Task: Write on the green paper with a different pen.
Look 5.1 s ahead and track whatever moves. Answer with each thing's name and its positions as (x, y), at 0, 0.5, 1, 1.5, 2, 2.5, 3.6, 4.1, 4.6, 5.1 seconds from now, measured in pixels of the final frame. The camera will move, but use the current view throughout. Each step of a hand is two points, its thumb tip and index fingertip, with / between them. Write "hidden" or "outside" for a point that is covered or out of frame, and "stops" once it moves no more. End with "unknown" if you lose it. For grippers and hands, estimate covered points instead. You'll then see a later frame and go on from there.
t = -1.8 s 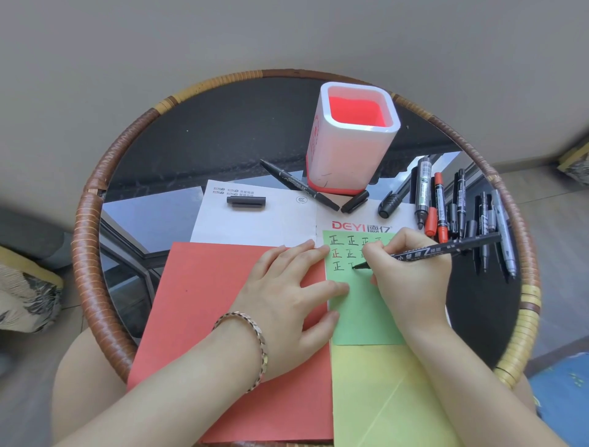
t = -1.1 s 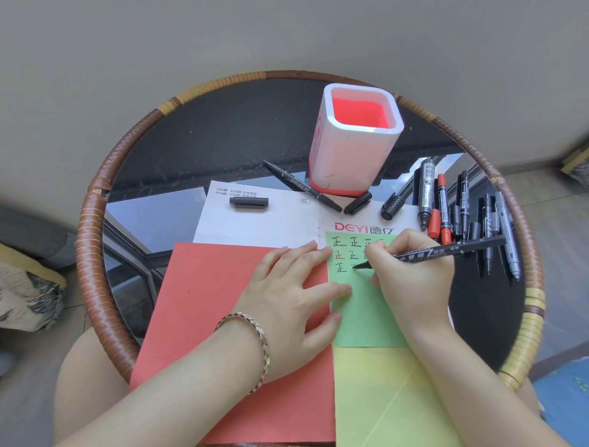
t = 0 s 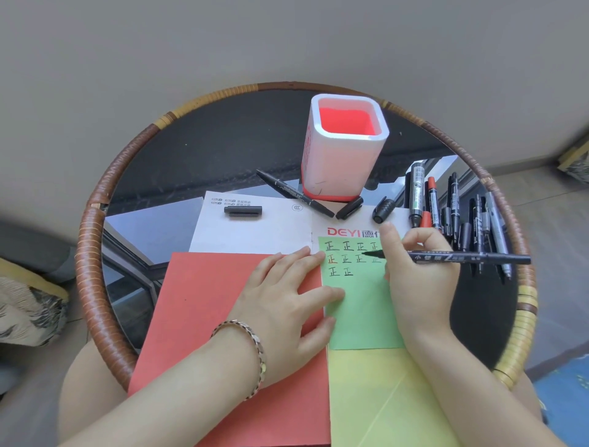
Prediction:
black pen with white lettering: (444, 257) (447, 229) (396, 213) stops
thick whiteboard marker: (417, 193) (417, 193) (417, 193) (417, 193) (397, 188) (516, 225) (428, 255) (429, 256) (451, 258) (470, 266)
left hand: (329, 317)/(337, 301) (348, 314)/(338, 296) (345, 314)/(353, 300) stops
right hand: (385, 223)/(401, 248) (424, 235)/(419, 220) (434, 189)/(423, 177) (414, 188)/(421, 169) (382, 185)/(400, 169) (419, 203)/(447, 219) (373, 241)/(390, 262) (372, 241)/(389, 261) (391, 250)/(413, 273) (387, 234)/(408, 247)

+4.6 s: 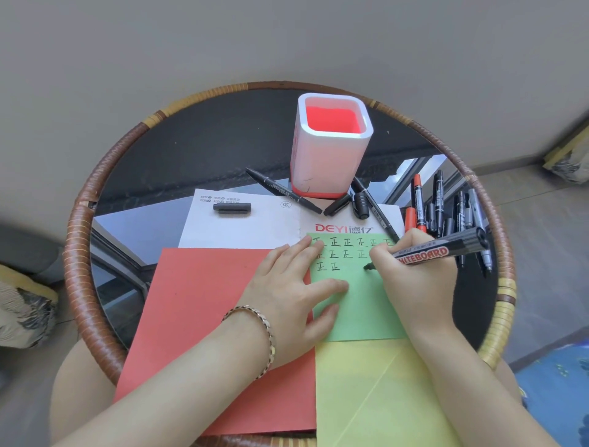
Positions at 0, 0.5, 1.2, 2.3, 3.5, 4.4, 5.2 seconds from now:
thick whiteboard marker: (431, 251) (448, 257) (399, 205) (381, 206) stops
red marker pen: (419, 202) (419, 202) (419, 202) (461, 244) (419, 244) (418, 245) (413, 245)
right hand: (377, 245)/(397, 266) (371, 228)/(391, 241) (393, 219)/(388, 200) (416, 208)/(446, 234) (364, 235)/(372, 265) (368, 242)/(378, 266) (363, 243)/(370, 267)

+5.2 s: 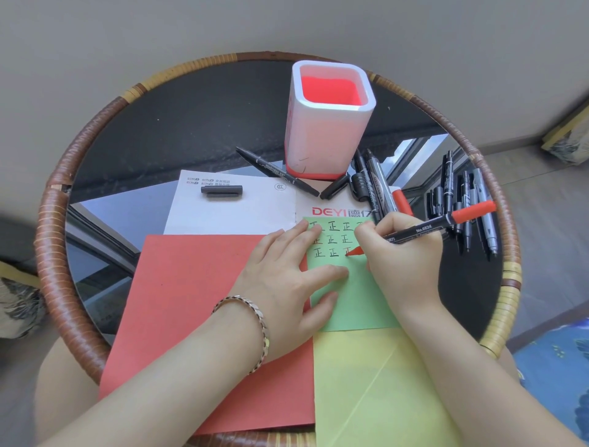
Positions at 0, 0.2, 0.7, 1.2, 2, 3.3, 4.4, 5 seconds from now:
red marker pen: (423, 229) (433, 227) (463, 236) (464, 225) (428, 201) stops
slim black marker pen: (448, 182) (448, 182) (448, 182) (448, 182) (441, 170) (457, 234) (454, 231) (459, 232)
left hand: (330, 292)/(339, 280) (329, 292)/(338, 279) (335, 290)/(327, 286) (347, 295)/(353, 274) (345, 298)/(355, 280) stops
right hand: (363, 227)/(372, 252) (374, 229)/(384, 252) (403, 193)/(395, 196) (454, 240)/(431, 217) (438, 182)/(441, 162) (388, 216)/(403, 250) (388, 222)/(400, 247) (388, 231)/(403, 251)

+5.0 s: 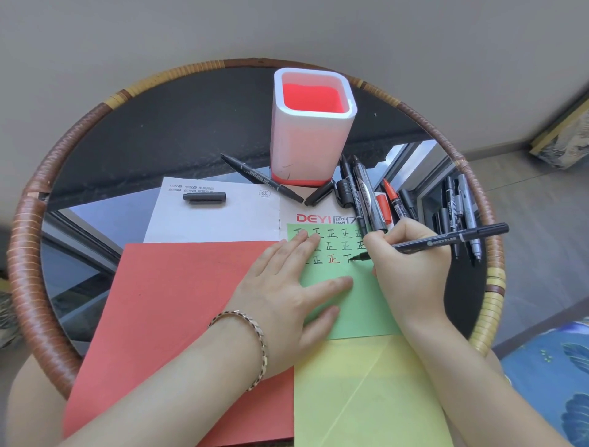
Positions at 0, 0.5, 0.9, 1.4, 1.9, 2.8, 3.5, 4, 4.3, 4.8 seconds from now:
slim black marker pen: (431, 242) (429, 243) (436, 242) (443, 258) (461, 228) (424, 205) stops
black pen with white label: (454, 214) (454, 214) (454, 214) (454, 214) (454, 214) (462, 216) (444, 262) (458, 247) (452, 247) (447, 248)
left hand: (330, 306)/(341, 287) (330, 305)/(341, 287) (331, 304)/(342, 286) (330, 305)/(337, 289) (341, 298)/(348, 281) (340, 298)/(350, 288) (339, 301)/(348, 289) (342, 300)/(354, 285) stops
right hand: (372, 238)/(386, 258) (369, 240)/(386, 260) (378, 241)/(395, 260) (393, 212)/(387, 216) (459, 241)/(436, 216) (444, 221)/(451, 200) (368, 221)/(373, 233) (395, 230)/(408, 256) (390, 229)/(403, 256) (385, 233)/(397, 256)

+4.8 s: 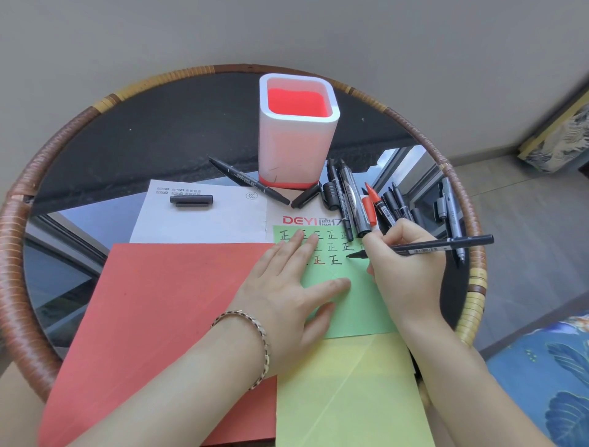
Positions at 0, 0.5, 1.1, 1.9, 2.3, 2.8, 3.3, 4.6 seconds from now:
black pen with white label: (422, 247) (427, 248) (431, 249) (421, 243) (421, 243) (421, 243) (419, 244) (488, 254)
left hand: (327, 300)/(341, 287) (327, 301)/(340, 287) (328, 300)/(340, 286) (328, 299)/(341, 287) (327, 299)/(342, 286) (327, 299)/(342, 286) (328, 299)/(340, 287) (336, 295)/(328, 291)
right hand: (369, 234)/(381, 257) (374, 235)/(384, 257) (377, 233)/(391, 256) (368, 237)/(383, 254) (371, 236)/(386, 251) (369, 241)/(389, 259) (367, 240)/(386, 258) (448, 252)/(443, 236)

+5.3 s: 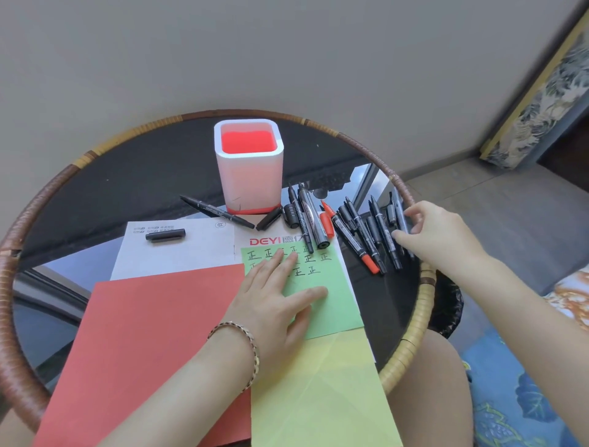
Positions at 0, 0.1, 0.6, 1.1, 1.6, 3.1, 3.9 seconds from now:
grey pen: (401, 219) (400, 220) (366, 237) (393, 258) (388, 239) stops
right hand: (393, 226)/(402, 207) (393, 225)/(404, 206) (368, 257)/(358, 245) (344, 231)/(332, 236) (334, 225)/(344, 260) (339, 237)/(346, 264) (334, 241)/(343, 268)

